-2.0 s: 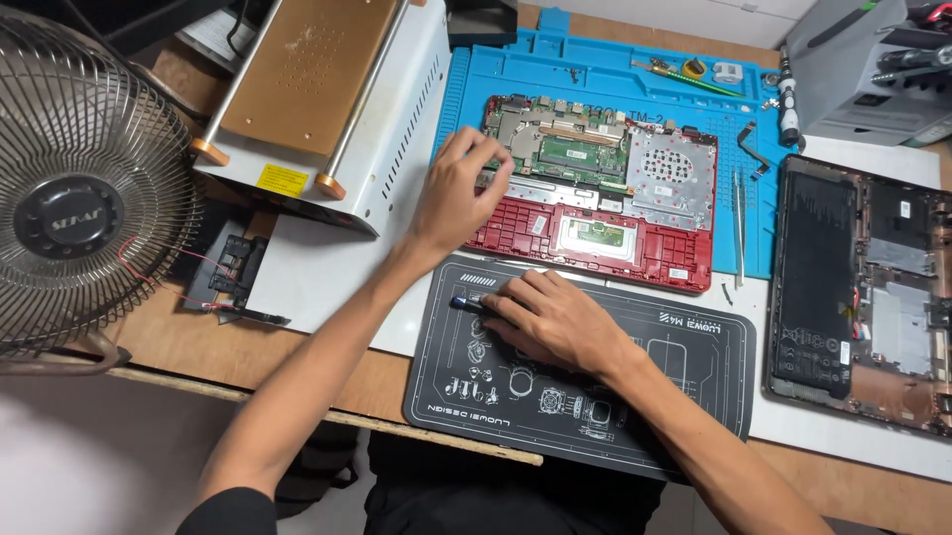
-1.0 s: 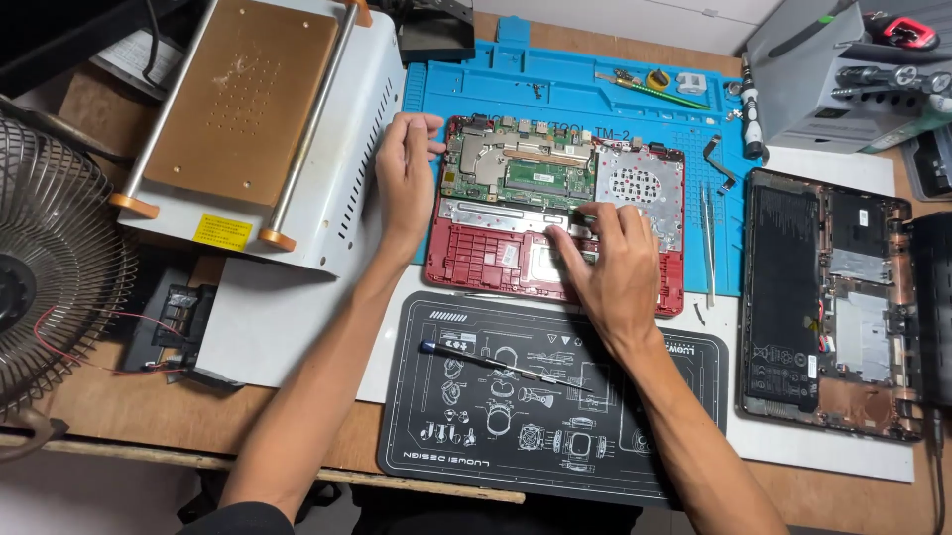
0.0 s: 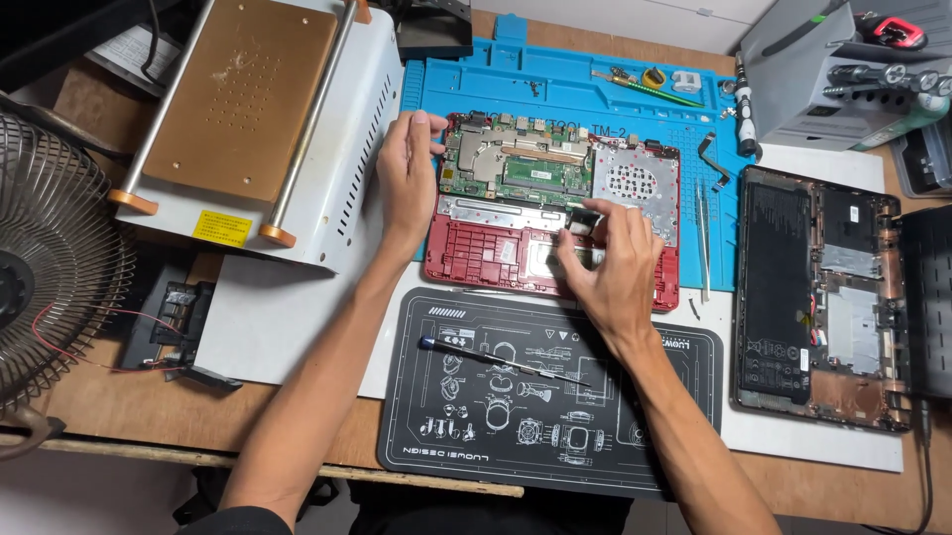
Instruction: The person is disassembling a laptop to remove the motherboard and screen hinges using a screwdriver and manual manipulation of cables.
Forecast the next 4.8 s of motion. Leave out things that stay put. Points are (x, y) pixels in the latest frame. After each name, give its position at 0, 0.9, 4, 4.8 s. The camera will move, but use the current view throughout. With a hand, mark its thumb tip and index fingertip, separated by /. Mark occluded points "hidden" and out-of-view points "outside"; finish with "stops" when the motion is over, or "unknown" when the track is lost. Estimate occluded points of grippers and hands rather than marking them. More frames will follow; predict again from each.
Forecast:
left hand: (418, 115)/(443, 129) (437, 148)/(451, 132) (449, 151)/(458, 143) (451, 152)/(459, 143)

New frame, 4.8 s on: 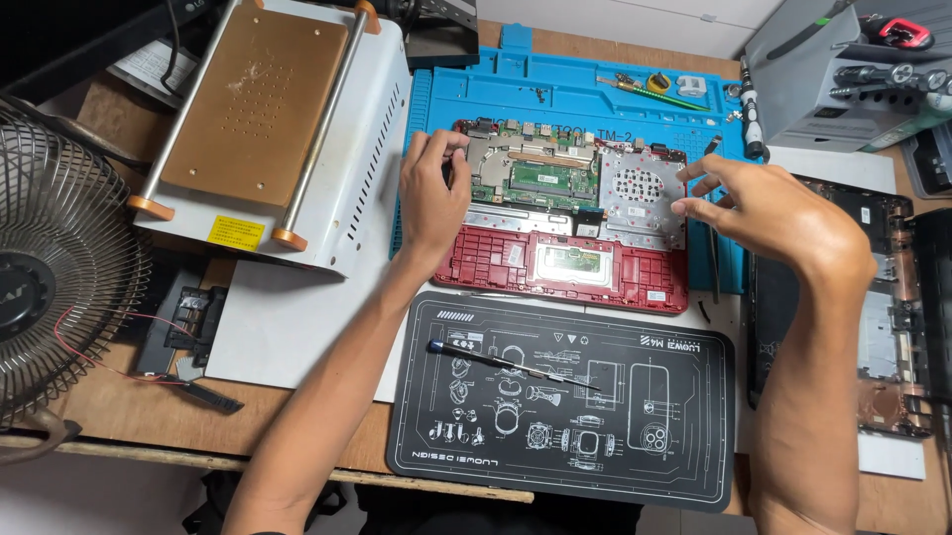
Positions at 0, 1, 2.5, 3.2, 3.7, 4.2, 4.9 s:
black laptop bottom cover with battery: (870, 305) (870, 305) (856, 302) (890, 296) (908, 310) (885, 322) (835, 312)
right hand: (678, 206)/(686, 188) (749, 184)/(740, 182) (736, 218)/(764, 233) (819, 203)/(850, 213) (887, 198)/(911, 213) (830, 204)/(853, 215) (750, 220)/(772, 231)

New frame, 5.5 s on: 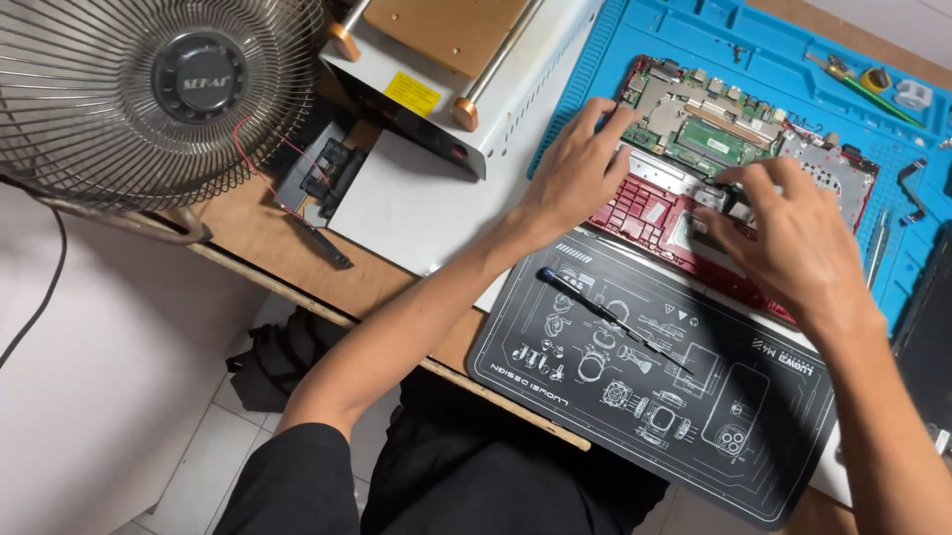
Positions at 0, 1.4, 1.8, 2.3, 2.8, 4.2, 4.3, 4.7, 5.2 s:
thin metal pry tool: hidden hidden hidden hidden (421, 188) (748, 199) (732, 221) (715, 238) (749, 92)
left hand: (623, 150)/(640, 121) (352, 128)/(338, 120) (354, 132)/(346, 122) (362, 136)/(357, 130) (381, 156)/(375, 158) (662, 85)/(663, 86) (667, 64)/(671, 64) (663, 65)/(668, 68) (653, 69)/(659, 67)
right hand: (706, 218)/(734, 181) (396, 175)/(375, 138) (401, 175)/(381, 143) (416, 175)/(397, 150) (435, 204)/(436, 188) (757, 241)/(739, 203) (749, 241)/(745, 198) (715, 236)/(714, 226) (756, 115)/(744, 99)

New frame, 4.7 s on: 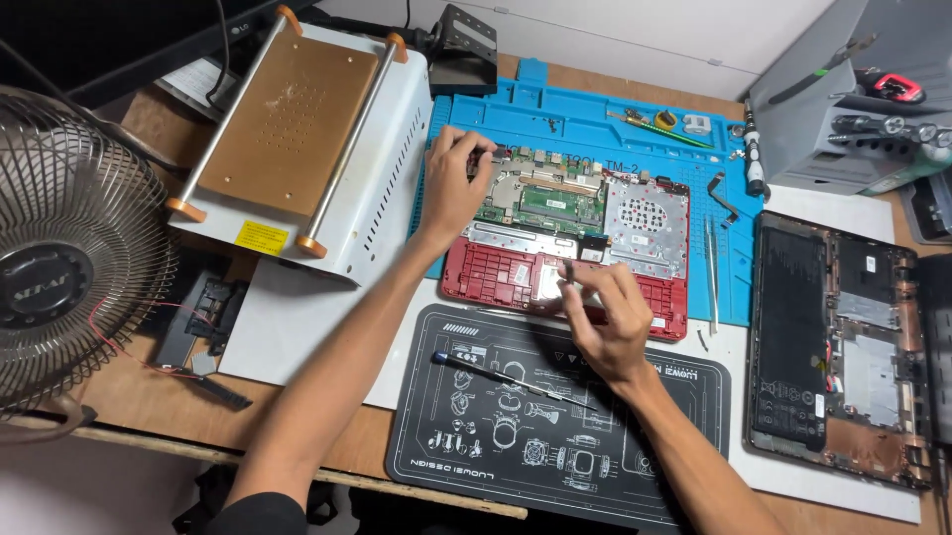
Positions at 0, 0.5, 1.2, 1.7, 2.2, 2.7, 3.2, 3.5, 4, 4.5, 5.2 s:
thin metal pry tool: (573, 287) (549, 168) (522, 148) (526, 154) (526, 162) stops
right hand: (572, 285)/(568, 277) (560, 185)/(548, 173) (534, 161)/(528, 144) (543, 162)/(529, 151) (544, 178)/(542, 168) (544, 177)/(541, 168) (536, 166)/(537, 165) (534, 166)/(541, 168) (529, 166)/(537, 169) stops

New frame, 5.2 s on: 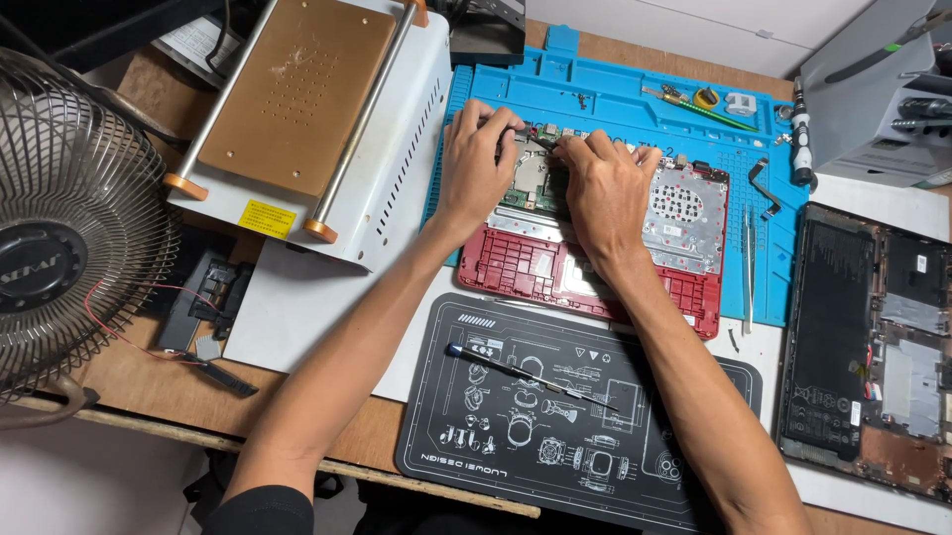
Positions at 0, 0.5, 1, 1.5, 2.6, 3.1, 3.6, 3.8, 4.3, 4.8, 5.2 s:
thin metal pry tool: (549, 141) (549, 144) (551, 141) (549, 142) (547, 139) (554, 140) (577, 123) (584, 121) (582, 122) (579, 120) (571, 125)
small metal screen hinge: hidden hidden hidden hidden hidden hidden (529, 130) (527, 128) (537, 114) (535, 110) (530, 106)
left hand: (508, 135)/(518, 134) (507, 134)/(519, 134) (504, 135)/(517, 134) (505, 136)/(517, 133) (501, 138)/(516, 131) (512, 132)/(516, 131) (518, 130)/(521, 132) (521, 126)/(521, 128) (530, 107)/(530, 108) (530, 103)/(530, 104) (523, 103)/(522, 106)
right hand: (562, 148)/(559, 152) (561, 146)/(561, 151) (562, 150)/(563, 148) (563, 147)/(561, 146) (557, 149)/(557, 145) (572, 146)/(563, 142) (594, 133)/(585, 137) (582, 134)/(587, 134) (577, 136)/(586, 134) (576, 135)/(585, 134) (590, 147)/(578, 116)

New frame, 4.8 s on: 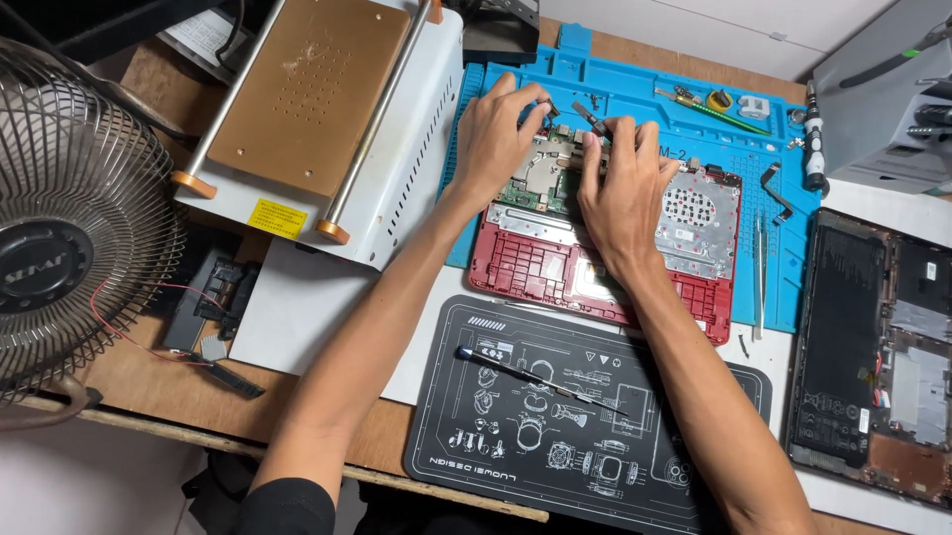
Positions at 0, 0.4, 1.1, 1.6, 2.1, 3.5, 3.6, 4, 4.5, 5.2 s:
red laptop chassis with motherboard: (607, 236) (607, 236) (607, 236) (607, 236) (607, 236) (607, 236) (607, 236) (612, 230) (596, 231) (607, 298)
thin metal pry tool: (595, 122) (587, 127) (579, 137) (621, 128) (730, 142) (719, 138) (716, 139) (722, 145) (746, 152) (729, 173)
left hand: (544, 103)/(543, 104) (537, 103)/(536, 106) (528, 101)/(524, 111) (517, 115)/(532, 108) (510, 112)/(533, 109) (622, 348)/(620, 329) (623, 346)/(618, 327) (633, 314)/(612, 306) (583, 289)/(547, 255) (530, 279)/(530, 257)
right hand: (592, 138)/(601, 136) (605, 150)/(594, 117) (586, 148)/(591, 125) (619, 132)/(633, 122) (710, 151)/(707, 165) (705, 149)/(715, 178) (703, 149)/(715, 178) (706, 151)/(720, 185) (709, 157)/(713, 194) (723, 116)/(674, 132)

